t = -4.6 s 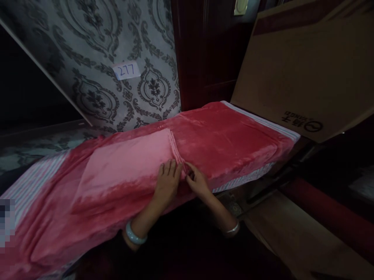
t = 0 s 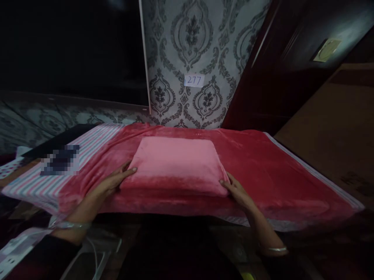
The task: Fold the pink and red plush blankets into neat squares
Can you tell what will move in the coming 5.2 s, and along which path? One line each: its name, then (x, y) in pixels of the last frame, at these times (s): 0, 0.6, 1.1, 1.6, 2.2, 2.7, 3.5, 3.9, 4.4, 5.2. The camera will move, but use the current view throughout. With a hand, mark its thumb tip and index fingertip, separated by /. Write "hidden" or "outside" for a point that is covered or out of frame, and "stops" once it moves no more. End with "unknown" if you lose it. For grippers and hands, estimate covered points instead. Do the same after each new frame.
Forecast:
left hand: (137, 164)/(132, 159) (176, 149)/(174, 141) (173, 150)/(168, 142) (163, 145)/(157, 139) (163, 144)/(158, 139) (163, 145)/(158, 139) (166, 147)/(165, 140) (154, 144)/(148, 139) (176, 164)/(174, 152) (180, 175)/(178, 162)
right hand: (220, 177)/(216, 170) (181, 145)/(181, 137) (183, 150)/(183, 143) (205, 143)/(205, 141) (206, 139)/(208, 142) (206, 142)/(210, 141) (189, 147)/(190, 142) (199, 147)/(201, 142) (186, 164)/(185, 153) (205, 170)/(208, 161)

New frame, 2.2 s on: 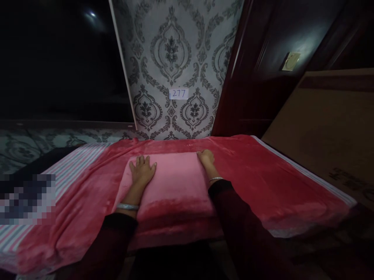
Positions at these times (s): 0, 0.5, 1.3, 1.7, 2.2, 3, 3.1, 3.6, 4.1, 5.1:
left hand: (154, 163)/(148, 157) (154, 164)/(148, 158) (158, 166)/(156, 158) (144, 164)/(138, 159) (169, 186)/(166, 172) (174, 197)/(171, 182) (174, 197)/(171, 182) (177, 210)/(177, 193) (182, 225)/(180, 203) (164, 232)/(162, 208)
right hand: (198, 152)/(201, 154) (199, 154)/(203, 153) (182, 162)/(183, 156) (192, 161)/(194, 155) (180, 183)/(178, 171) (201, 187)/(203, 176) (205, 187)/(205, 176) (174, 187)/(166, 177) (165, 167)/(162, 159) (138, 198)/(128, 188)

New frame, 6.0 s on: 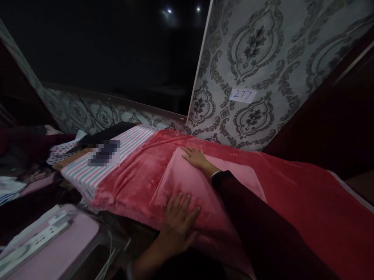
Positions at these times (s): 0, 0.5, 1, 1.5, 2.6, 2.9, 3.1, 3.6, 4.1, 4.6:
left hand: (196, 228)/(200, 207) (178, 215)/(183, 201) (177, 216)/(182, 202) (176, 213)/(182, 199) (220, 234)/(224, 214) (218, 230)/(225, 212) (217, 228)/(225, 211) (249, 208)/(259, 197) (249, 170)/(248, 168) (256, 168)/(253, 163)
right hand: (182, 154)/(182, 147) (166, 189)/(158, 182) (171, 153)/(168, 151) (172, 152)/(170, 143) (213, 163)/(209, 156) (215, 167)/(212, 158) (231, 209)/(223, 192) (241, 227)/(234, 209) (242, 228)/(237, 210) (243, 226)/(237, 209)

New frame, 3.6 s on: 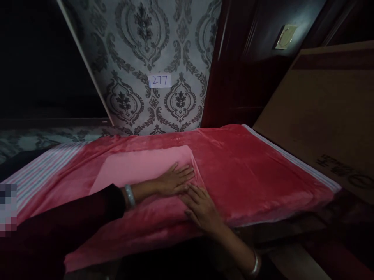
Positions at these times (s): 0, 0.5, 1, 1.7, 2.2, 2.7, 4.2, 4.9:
left hand: (189, 188)/(196, 174) (190, 152)/(192, 150) (189, 150)/(189, 146) (184, 194)/(191, 179) (173, 182)/(182, 171) (171, 157)/(174, 153) (140, 162)/(143, 153) (128, 187)/(136, 173)
right hand: (184, 210)/(177, 196) (186, 210)/(178, 196) (186, 208)/(179, 195) (189, 216)/(182, 205) (162, 220)/(152, 207) (163, 217)/(152, 206) (136, 237)/(123, 223) (95, 267)/(79, 250)

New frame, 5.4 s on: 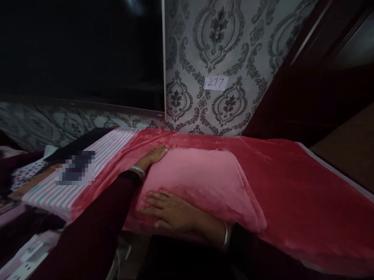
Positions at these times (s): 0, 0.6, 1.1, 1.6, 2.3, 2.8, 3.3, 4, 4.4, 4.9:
folded pink plush blanket: (196, 184) (196, 184) (196, 184) (196, 179) (196, 168) (198, 174) (199, 176) (198, 173) stops
left hand: (166, 150)/(167, 147) (174, 183)/(172, 167) (165, 179)/(159, 165) (161, 169)/(152, 163) (166, 156)/(159, 146) (157, 176)/(152, 175) (156, 182)/(153, 181) (151, 176)/(150, 177) (176, 181)/(171, 166) (170, 187)/(167, 171)
right hand: (153, 228)/(140, 211) (216, 191)/(214, 174) (236, 193)/(235, 179) (244, 186)/(241, 173) (244, 170)/(241, 157) (254, 198)/(250, 192) (254, 203)/(255, 205) (261, 200)/(259, 192) (217, 187)/(216, 174) (220, 203)/(219, 183)

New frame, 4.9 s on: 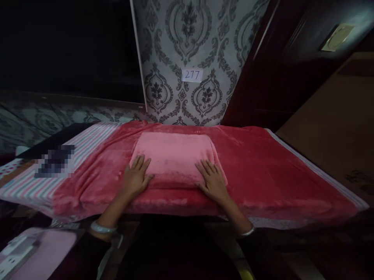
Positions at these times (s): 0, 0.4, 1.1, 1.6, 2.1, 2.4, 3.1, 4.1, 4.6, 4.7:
folded pink plush blanket: (174, 158) (174, 158) (182, 162) (181, 167) stops
left hand: (151, 173)/(149, 160) (130, 179)/(140, 168) (138, 116)/(137, 110) (165, 141)/(162, 135) (166, 149)/(162, 141) (166, 148)/(162, 140) (187, 199)/(193, 179) (168, 192)/(171, 176) stops
right hand: (195, 182)/(195, 165) (219, 181)/(206, 168) (230, 119)/(229, 115) (198, 142)/(198, 137) (199, 150)/(198, 143) (199, 149)/(199, 142) (176, 151)/(172, 144) (148, 167)/(141, 159) (151, 151)/(147, 145) (150, 150)/(147, 145)

